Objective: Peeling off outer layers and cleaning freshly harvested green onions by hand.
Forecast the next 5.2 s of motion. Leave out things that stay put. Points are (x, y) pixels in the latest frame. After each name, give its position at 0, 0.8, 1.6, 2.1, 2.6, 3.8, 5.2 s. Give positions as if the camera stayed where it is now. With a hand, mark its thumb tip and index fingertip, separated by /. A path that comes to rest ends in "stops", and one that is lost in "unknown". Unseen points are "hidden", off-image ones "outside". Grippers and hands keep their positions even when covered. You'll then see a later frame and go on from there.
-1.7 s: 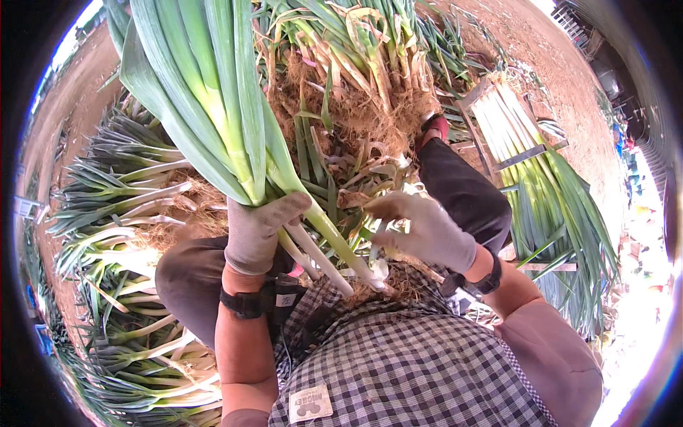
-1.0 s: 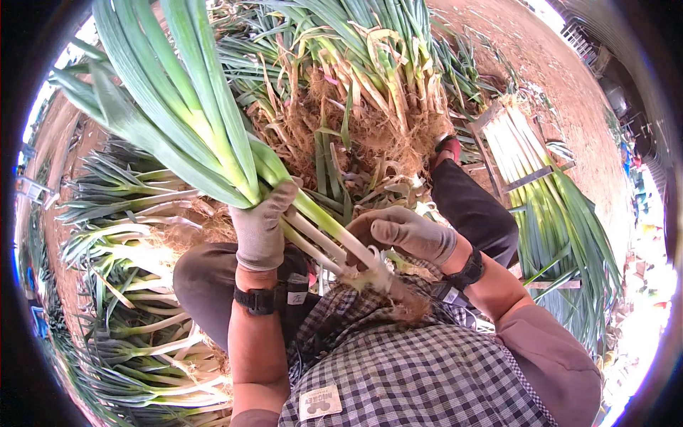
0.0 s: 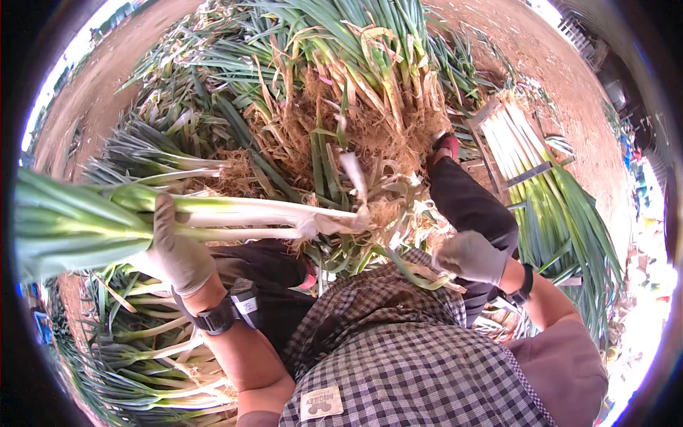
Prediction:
bunch of green onions: (139, 219) (160, 218) (128, 204) (105, 349) outside hidden hidden
single large green onion: hidden hidden hidden hidden hidden (276, 83) (246, 85)
left hand: (161, 202)/(155, 191) (173, 211)/(176, 196) (154, 172)/(150, 176) (114, 315)/(104, 317) outside (242, 149)/(241, 139) (275, 123)/(303, 120)
right hand: (443, 268)/(443, 259) (347, 221)/(320, 247) (534, 206)/(529, 194) (413, 226)/(408, 208) (390, 223)/(371, 210) (287, 103)/(299, 101) (389, 207)/(375, 236)

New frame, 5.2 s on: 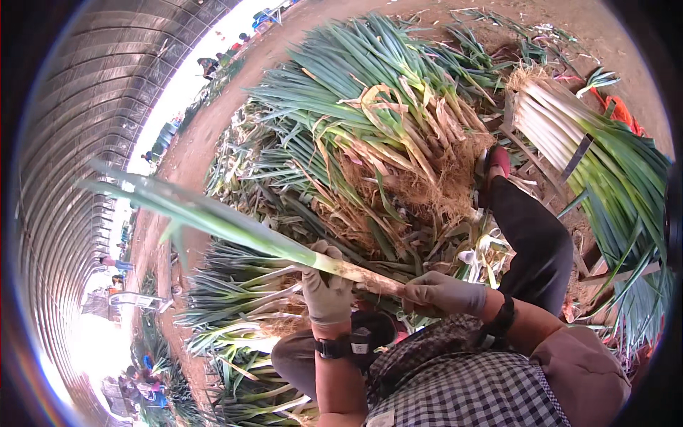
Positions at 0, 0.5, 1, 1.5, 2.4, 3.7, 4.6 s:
single large green onion: (267, 241) (270, 252) (278, 238) (284, 228) (315, 222) (302, 223) (306, 221)
left hand: (298, 257)/(320, 241) (322, 257)/(338, 259) (333, 272)/(341, 257) (326, 268)/(327, 268) (336, 244)/(351, 236) (335, 259)/(339, 247) (331, 262)/(332, 249)
right hand: (406, 286)/(407, 307) (414, 312)/(424, 324) (415, 298)/(421, 332) (404, 292)/(400, 313) (414, 280)/(418, 276) (408, 286)/(406, 280) (395, 299)/(398, 306)

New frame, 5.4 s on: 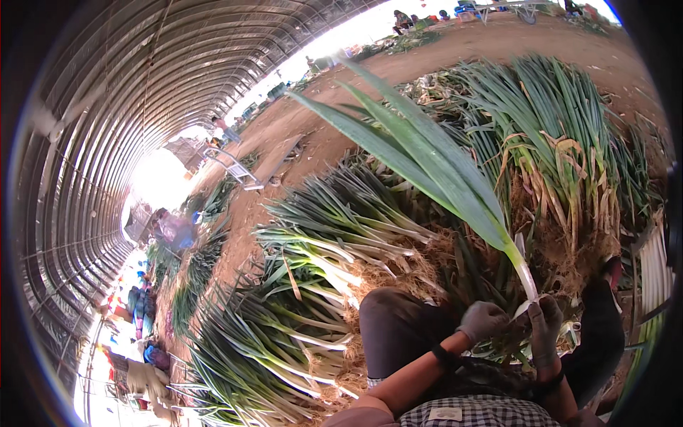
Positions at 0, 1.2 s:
single large green onion: (489, 219) (504, 214)
left hand: (502, 310)/(501, 303) (499, 276)/(515, 282)
right hand: (533, 304)/(533, 306) (518, 328)/(507, 334)

